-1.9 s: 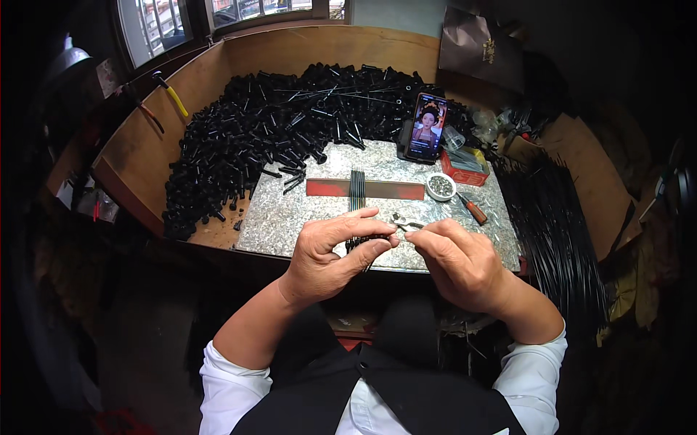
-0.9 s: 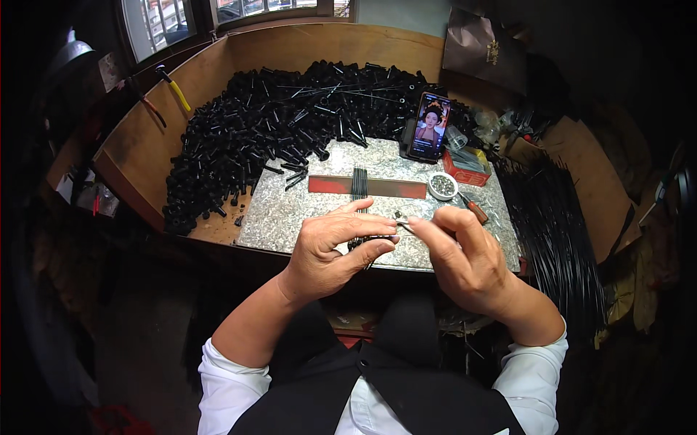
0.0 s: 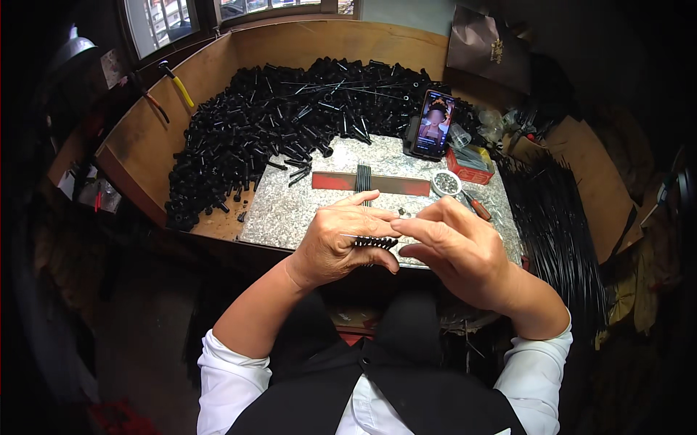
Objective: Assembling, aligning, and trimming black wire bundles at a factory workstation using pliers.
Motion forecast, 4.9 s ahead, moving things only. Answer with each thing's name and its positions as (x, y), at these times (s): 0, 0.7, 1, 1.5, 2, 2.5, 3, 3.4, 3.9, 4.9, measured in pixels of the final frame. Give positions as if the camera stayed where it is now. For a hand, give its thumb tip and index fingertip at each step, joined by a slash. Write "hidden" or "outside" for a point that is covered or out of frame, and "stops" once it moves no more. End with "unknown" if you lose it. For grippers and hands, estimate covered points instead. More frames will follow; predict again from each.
bundle of black wire ribs: (368, 231) (379, 250) (416, 191) (298, 222) (352, 249) (417, 238) (377, 268) (381, 274) (401, 285) (365, 281)
left hand: (394, 269)/(398, 236) (372, 281)/(381, 235) (401, 242)/(395, 227) (309, 207)/(313, 211) (322, 240)/(341, 245) (364, 294)/(374, 291) (361, 247)/(353, 195) (390, 240)/(400, 210) (388, 290)/(374, 208) (352, 250)/(356, 241)
right hand: (410, 254)/(395, 221) (389, 211)/(393, 194) (519, 4)/outside (366, 259)/(354, 244) (400, 230)/(379, 234) (386, 255)/(388, 257) (356, 302)/(363, 300) (362, 306)/(363, 300) (360, 267)/(359, 269) (358, 271)/(354, 272)

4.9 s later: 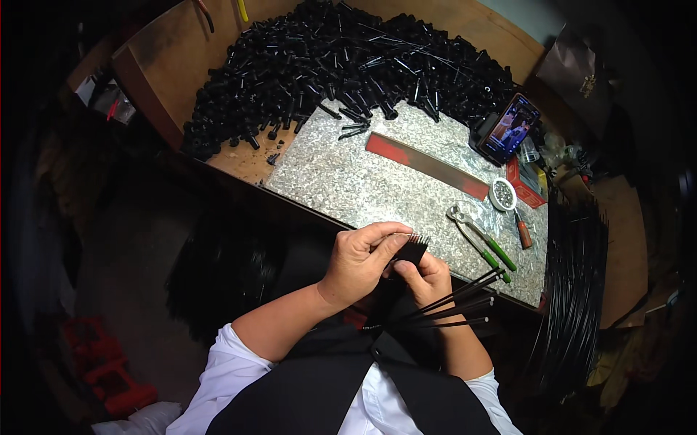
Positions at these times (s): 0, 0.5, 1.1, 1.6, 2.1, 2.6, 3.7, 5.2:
bundle of black wire ribs: (401, 277) (408, 283) (393, 290) (393, 294) (392, 291) (394, 291) (394, 289) (393, 285)
slim black plastic runner: hidden hidden hidden (386, 212) (398, 223) (400, 226) (399, 230) (398, 232)
left hand: (400, 240)/(406, 230) (280, 150)/(278, 144) (286, 133)/(284, 118) (380, 213)/(390, 195) (390, 219)/(403, 200) (394, 225)/(407, 205) (395, 245)/(405, 227) (386, 232)/(401, 232)
right hand: (395, 263)/(389, 262) (405, 260)/(396, 265) (395, 259)/(387, 266) (398, 257)/(387, 264) (394, 256)/(383, 263) (395, 258)/(384, 264) (392, 264)/(388, 263) (401, 275)/(403, 271)

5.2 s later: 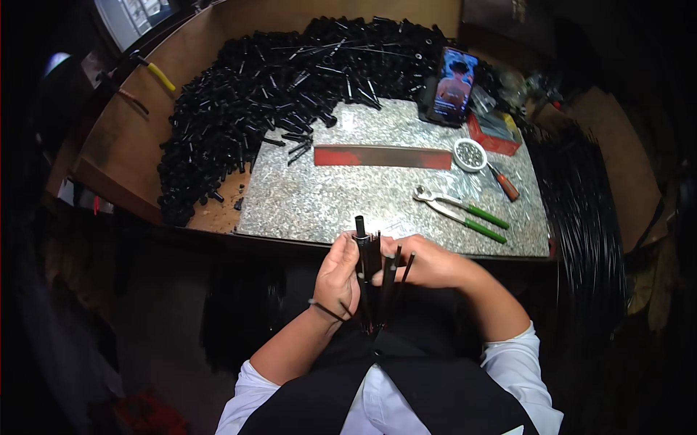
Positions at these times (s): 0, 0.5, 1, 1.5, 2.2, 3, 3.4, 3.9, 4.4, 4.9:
thick black plastic sleeve: (327, 117) (326, 114) (362, 119) (386, 122) (359, 212) (360, 215) (364, 212) (362, 216) (361, 212) (357, 213)
left hand: (348, 239)/(366, 233) (350, 236)/(378, 227) (353, 242)/(381, 230) (363, 244)/(390, 231) (369, 243)/(395, 233) (365, 241)/(394, 239) (356, 238)/(387, 233) (354, 240)/(385, 238) (355, 237)/(382, 227) (346, 238)/(379, 235)
right hand: (382, 273)/(385, 269) (328, 125)/(328, 116) (371, 128)/(368, 112) (385, 127)/(387, 111) (371, 221)/(367, 173) (371, 223)/(371, 182) (372, 245)/(371, 200) (371, 252)/(374, 234) (368, 256)/(371, 234) (368, 254)/(367, 233)

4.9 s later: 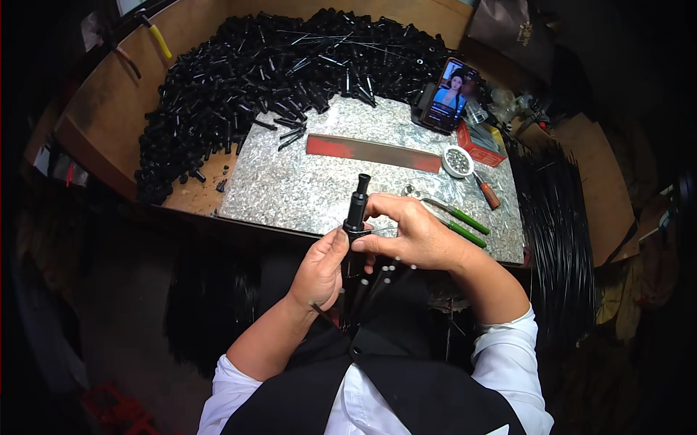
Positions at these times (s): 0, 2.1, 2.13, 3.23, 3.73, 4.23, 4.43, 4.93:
bundle of black wire ribs: (357, 283) (336, 276) (335, 275) (343, 275) (345, 270) (321, 247) (300, 236) (271, 224)
thick black plastic sleeve: (357, 204) (331, 203) (331, 203) (334, 211) (332, 213) (315, 192) (301, 182) (273, 184)
left hand: (341, 229)/(372, 229) (322, 233)/(347, 220) (322, 232)/(348, 220) (335, 239)/(358, 222) (335, 238)/(360, 222) (306, 223)/(313, 205) (272, 237)/(298, 196) (292, 220)/(287, 204)
right hand: (361, 247)/(362, 225) (339, 251)/(336, 262) (339, 250)/(335, 260) (348, 252)/(346, 267) (347, 252)/(347, 265) (335, 246)/(338, 249) (315, 236)/(325, 237) (299, 233)/(311, 238)

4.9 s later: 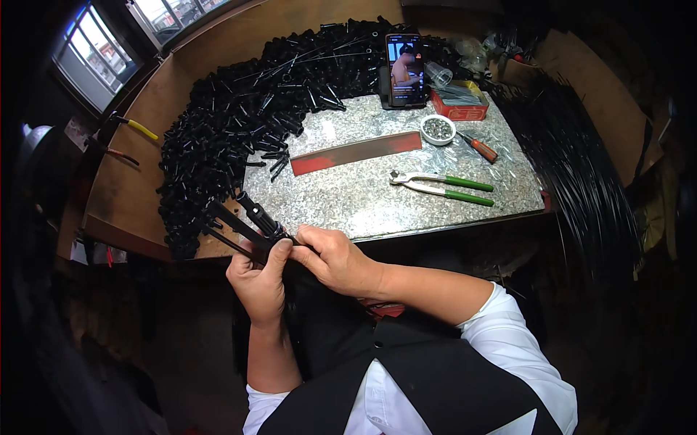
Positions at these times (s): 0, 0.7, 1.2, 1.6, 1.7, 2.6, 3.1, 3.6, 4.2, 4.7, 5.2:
thick black plastic sleeve: (258, 215) (257, 217) (256, 209) (259, 213) (259, 214) (255, 215) (266, 229) (244, 229) stops
left hand: (282, 239)/(275, 228) (276, 240)/(272, 228) (273, 231)/(272, 223) (272, 237)/(272, 226) (272, 238)/(271, 226) (269, 240)/(266, 225) (278, 251)/(281, 234) (285, 238)/(252, 224) (276, 243)/(258, 226) (279, 241)/(262, 229) unknown
right hand: (293, 248)/(306, 250) (291, 253)/(311, 253) (292, 244)/(309, 250) (293, 244)/(310, 250) (292, 245)/(309, 251) (285, 246)/(305, 254) (289, 256)/(310, 260) (275, 248)/(291, 249) (284, 254)/(289, 252) stops

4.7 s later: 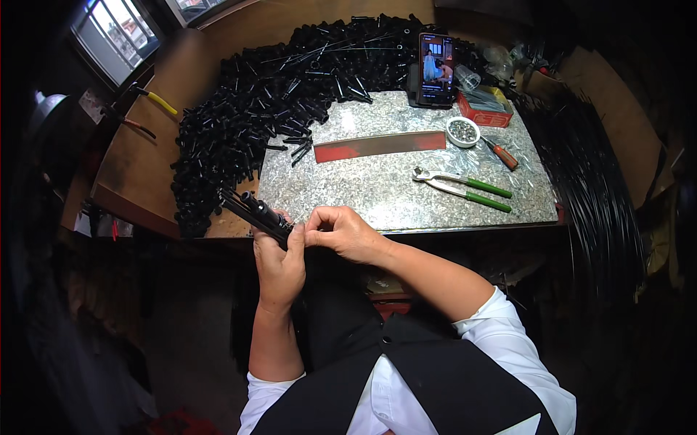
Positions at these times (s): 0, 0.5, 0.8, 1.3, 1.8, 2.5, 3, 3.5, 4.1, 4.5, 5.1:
bundle of black wire ribs: (278, 233) (278, 236) (278, 236) (279, 240) (282, 241) (282, 242) (278, 254) (283, 260) (290, 250) (282, 252) (297, 255)
green-handled pliers: (462, 186) (462, 186) (462, 186) (462, 186) (462, 186) (462, 186) (462, 186) (462, 186) (452, 183) (449, 171) (399, 224)
thick black plastic sleeve: (262, 212) (263, 217) (263, 217) (265, 220) (269, 221) (270, 223) (264, 238) (269, 247) (277, 235) (278, 245) (295, 248)
right hand: (304, 238)/(309, 239) (302, 243)/(309, 240) (300, 241)/(302, 240) (302, 244)/(299, 248) (303, 246)/(301, 249) (304, 248)/(302, 251) (327, 252)/(322, 235) (447, 184)/(446, 163) (478, 202)/(490, 191) (473, 198)/(479, 190) (434, 213)/(434, 195)

